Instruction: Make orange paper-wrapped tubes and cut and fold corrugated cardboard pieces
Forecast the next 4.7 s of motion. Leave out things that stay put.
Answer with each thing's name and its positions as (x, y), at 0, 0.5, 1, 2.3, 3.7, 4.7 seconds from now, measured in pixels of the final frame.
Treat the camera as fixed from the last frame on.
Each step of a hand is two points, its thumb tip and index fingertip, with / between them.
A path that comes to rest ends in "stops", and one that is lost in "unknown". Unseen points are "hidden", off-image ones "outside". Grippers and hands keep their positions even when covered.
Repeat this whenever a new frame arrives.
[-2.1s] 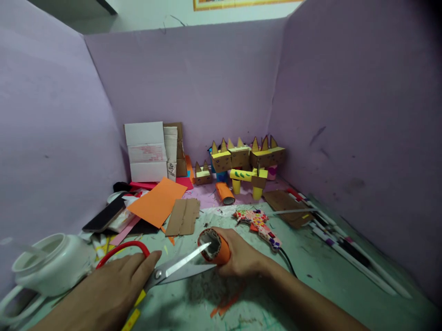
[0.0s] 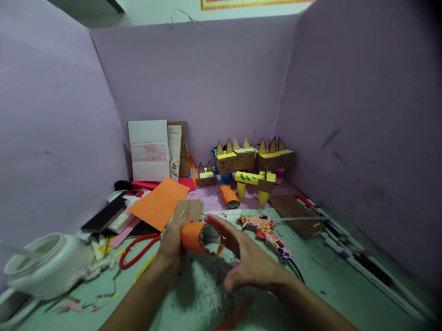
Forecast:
orange paper-wrapped cardboard tube: (200, 239) (225, 258) (230, 249) (219, 251) (230, 234) (231, 259)
left hand: (195, 219)/(195, 227) (222, 237)/(220, 245) (224, 242)/(222, 247) (227, 255)/(213, 222) (186, 224)/(183, 208) (229, 277)/(234, 258)
right hand: (219, 299)/(205, 218) (214, 279)/(206, 249) (221, 267)/(218, 248) (211, 261)/(207, 244) (222, 251)/(222, 242) (221, 275)/(217, 245)

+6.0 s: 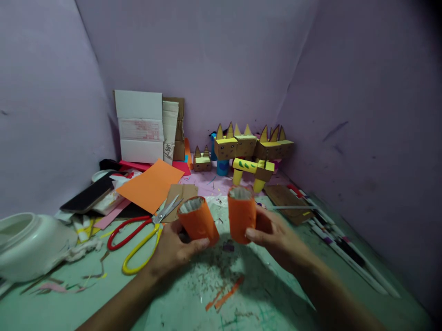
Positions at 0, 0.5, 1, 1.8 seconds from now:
orange paper-wrapped cardboard tube: (199, 222) (208, 233) (217, 245) (199, 222)
orange paper-wrapped cardboard tube: (242, 214) (247, 249) (249, 248) (206, 180)
right hand: (244, 231)/(232, 208) (242, 274)/(232, 238) (242, 273)/(233, 238) (208, 185)/(210, 177)

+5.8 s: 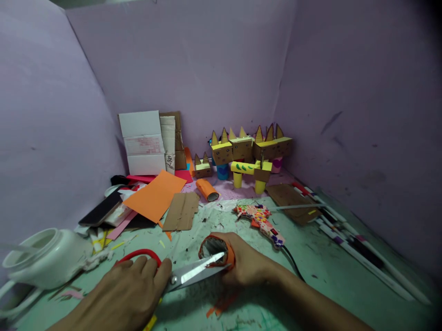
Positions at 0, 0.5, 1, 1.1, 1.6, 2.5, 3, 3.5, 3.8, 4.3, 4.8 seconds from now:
scissors with red and yellow handles: hidden hidden (174, 275) (173, 277) (177, 275) (171, 267) (179, 265) (181, 264) (185, 258) (190, 257) (188, 261)
orange paper-wrapped cardboard tube: (218, 253) (219, 253) (218, 242) (216, 243) (219, 239) (218, 240) (220, 239) (222, 237) (224, 231) stops
right hand: (224, 286)/(205, 264) (225, 280)/(208, 264) (217, 264)/(208, 248) (217, 265)/(208, 248) (219, 257)/(211, 244) (211, 265)/(206, 245) (217, 257)/(209, 240) (220, 253)/(213, 238) (216, 243)/(215, 228) (218, 240)/(218, 225) (221, 239)/(218, 221)

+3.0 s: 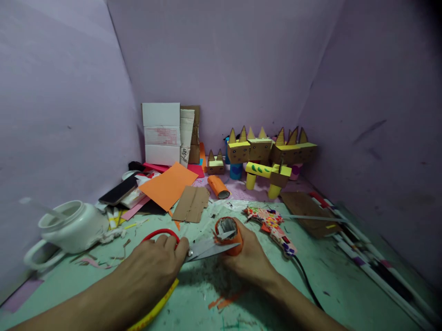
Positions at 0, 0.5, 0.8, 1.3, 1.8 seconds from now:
scissors with red and yellow handles: (186, 254) (189, 253) (192, 248) (197, 248) (196, 252)
orange paper-wrapped cardboard tube: (229, 236) (231, 234) (233, 228) stops
left hand: (161, 255)/(179, 252) (169, 254)/(180, 263) (172, 250)/(187, 247) (175, 254)/(190, 257) (172, 258)/(186, 261)
right hand: (224, 252)/(219, 235) (228, 250)/(222, 234) (224, 239)/(225, 224) (227, 237)/(228, 222) (230, 236)/(229, 218)

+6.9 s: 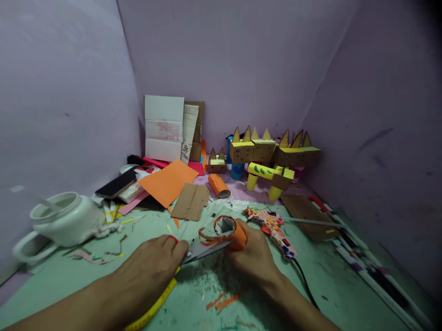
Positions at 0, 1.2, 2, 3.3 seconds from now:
left hand: (166, 259)/(179, 262) (165, 249)/(177, 257) (162, 259)/(174, 268) (170, 264)/(180, 271)
right hand: (232, 247)/(223, 234) (228, 258)/(219, 241) (230, 254)/(224, 242) (231, 245)/(227, 228)

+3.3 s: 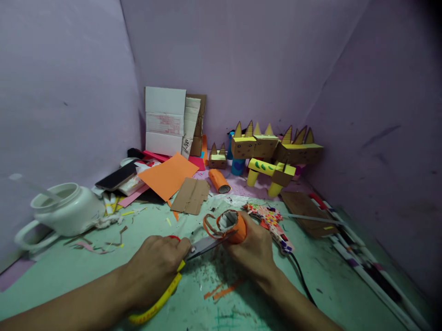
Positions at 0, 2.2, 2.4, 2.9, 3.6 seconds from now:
scissors with red and yellow handles: (189, 251) (186, 247) (185, 250) (191, 247) (199, 245)
left hand: (169, 255)/(179, 262) (162, 255)/(176, 259) (161, 268)/(174, 269) (170, 253)/(187, 247) (176, 258)/(195, 252)

